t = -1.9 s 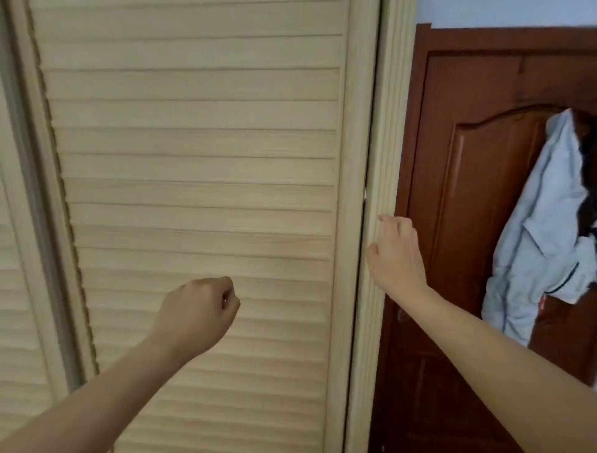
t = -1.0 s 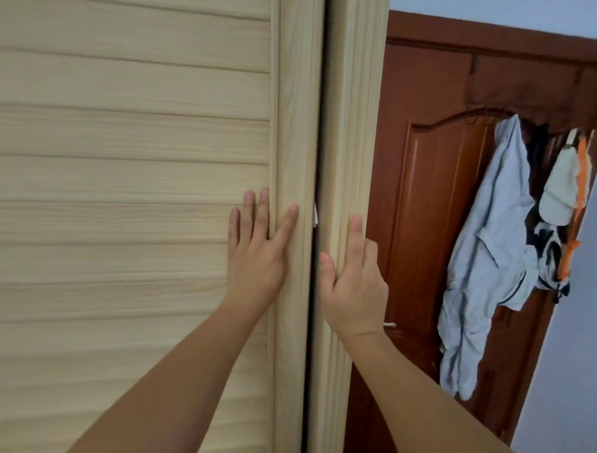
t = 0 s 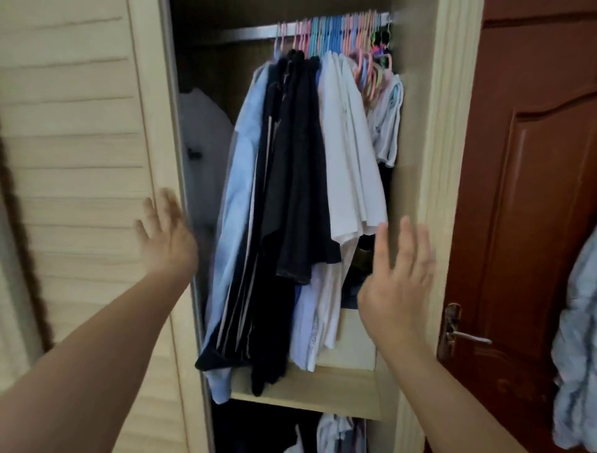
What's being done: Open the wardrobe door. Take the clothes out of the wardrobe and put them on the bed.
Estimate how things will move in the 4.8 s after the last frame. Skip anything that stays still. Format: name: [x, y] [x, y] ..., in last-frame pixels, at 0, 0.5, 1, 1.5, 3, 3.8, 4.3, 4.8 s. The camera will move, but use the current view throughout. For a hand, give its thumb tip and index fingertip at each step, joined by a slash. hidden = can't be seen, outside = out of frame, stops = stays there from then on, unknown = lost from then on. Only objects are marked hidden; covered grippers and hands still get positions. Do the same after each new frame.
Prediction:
louvered wooden sliding door: [98, 224] [49, 213] [45, 204] [1, 37] stops
light blue shirt on pink hanger: [238, 215] [238, 215] [238, 215] [238, 215] [238, 215] [240, 148] [158, 169] [58, 162]
gray two-tone sweatshirt on blue hanger: [219, 234] [219, 234] [219, 234] [219, 234] [179, 158] [170, 148] [127, 156] [127, 156]
left hand: [178, 233]/[162, 202] [76, 228]/[65, 202] [61, 228]/[44, 202] [76, 177]/[78, 177] [165, 83]/[168, 90] [170, 75]/[174, 80] [173, 68]/[177, 86] [50, 68]/[62, 88]
right hand: [384, 272]/[390, 223] [238, 205]/[236, 186] [221, 187]/[220, 176] [208, 147]/[216, 149] [225, 59]/[233, 52] [234, 74]/[243, 83] [129, 104]/[136, 99] [153, 40]/[156, 50]

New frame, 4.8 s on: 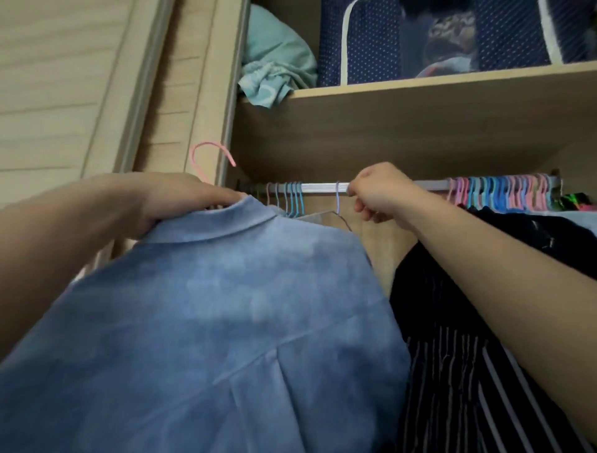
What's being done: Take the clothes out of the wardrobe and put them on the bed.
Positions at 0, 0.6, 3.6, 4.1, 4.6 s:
light blue shirt on pink hanger: [224, 350] [201, 365] hidden hidden hidden
gray two-tone sweatshirt on blue hanger: [322, 222] [360, 274] hidden hidden hidden
left hand: [257, 215]/[249, 237] [208, 245]/[179, 275] unknown
right hand: [352, 189]/[349, 199] [365, 216]/[372, 199] unknown

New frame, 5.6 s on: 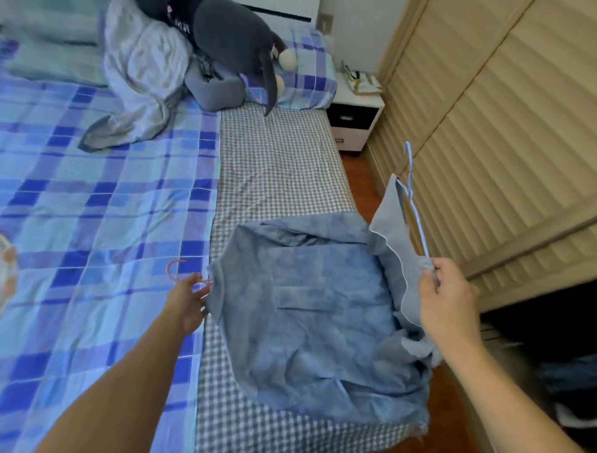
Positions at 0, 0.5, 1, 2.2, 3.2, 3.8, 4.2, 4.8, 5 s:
light blue shirt on pink hanger: [312, 318] [279, 244] stops
gray two-tone sweatshirt on blue hanger: [403, 280] [325, 300] [320, 309] hidden hidden hidden hidden hidden hidden
left hand: [197, 275]/[204, 277] [127, 420]/[138, 414] [193, 389]/[199, 389] unknown
right hand: [427, 270]/[421, 267] [244, 323]/[245, 314] [244, 355]/[244, 335] unknown

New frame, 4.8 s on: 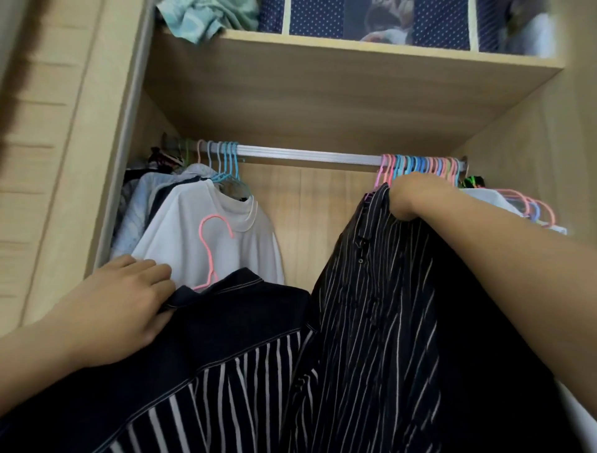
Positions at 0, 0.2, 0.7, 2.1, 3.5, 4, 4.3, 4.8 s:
dark shirt with bold stripes and plain yoke: [205, 383] [213, 380] [215, 370] hidden hidden hidden hidden hidden
black pinstriped shirt on pink hanger: [378, 318] [371, 317] [357, 297] hidden hidden hidden hidden hidden
right hand: [401, 202]/[401, 199] [382, 208]/[375, 205] [355, 165]/[358, 166] unknown

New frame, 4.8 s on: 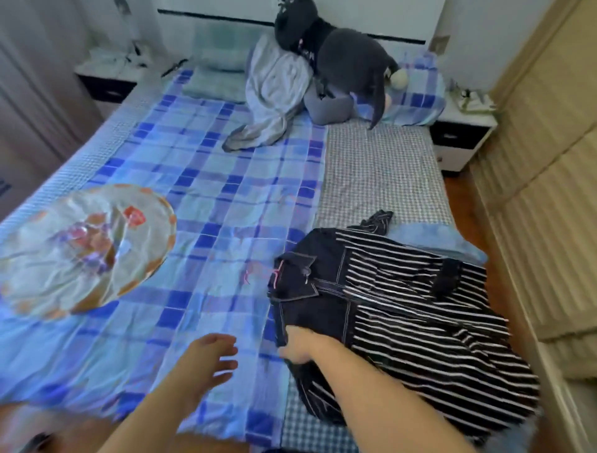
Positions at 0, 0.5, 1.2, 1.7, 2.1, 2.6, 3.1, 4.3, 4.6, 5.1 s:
dark shirt with bold stripes and plain yoke: [396, 313] [342, 264] stops
left hand: [232, 347]/[237, 345] [329, 303]/[331, 303] unknown
right hand: [281, 346]/[292, 335] [436, 322]/[429, 326] unknown

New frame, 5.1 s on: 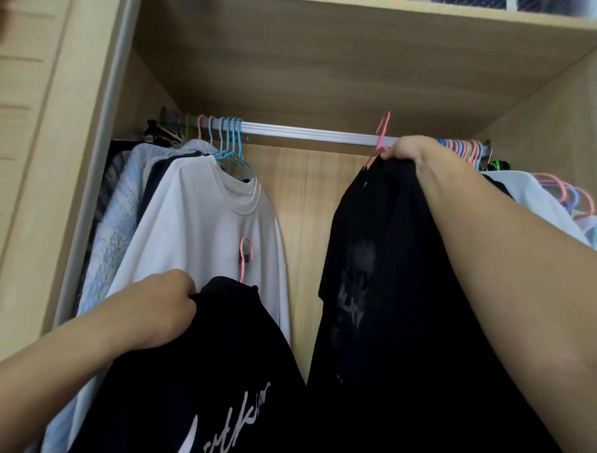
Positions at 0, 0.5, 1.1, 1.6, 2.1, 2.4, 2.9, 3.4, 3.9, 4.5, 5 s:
black polo with white script lettering: [215, 383] outside hidden hidden hidden hidden hidden hidden hidden hidden hidden
black T-shirt with gray print: [396, 308] outside hidden hidden hidden hidden hidden hidden hidden hidden hidden
left hand: [184, 301]/[186, 308] [189, 319]/[194, 329] unknown
right hand: [380, 159]/[376, 163] [359, 297]/[353, 285] unknown

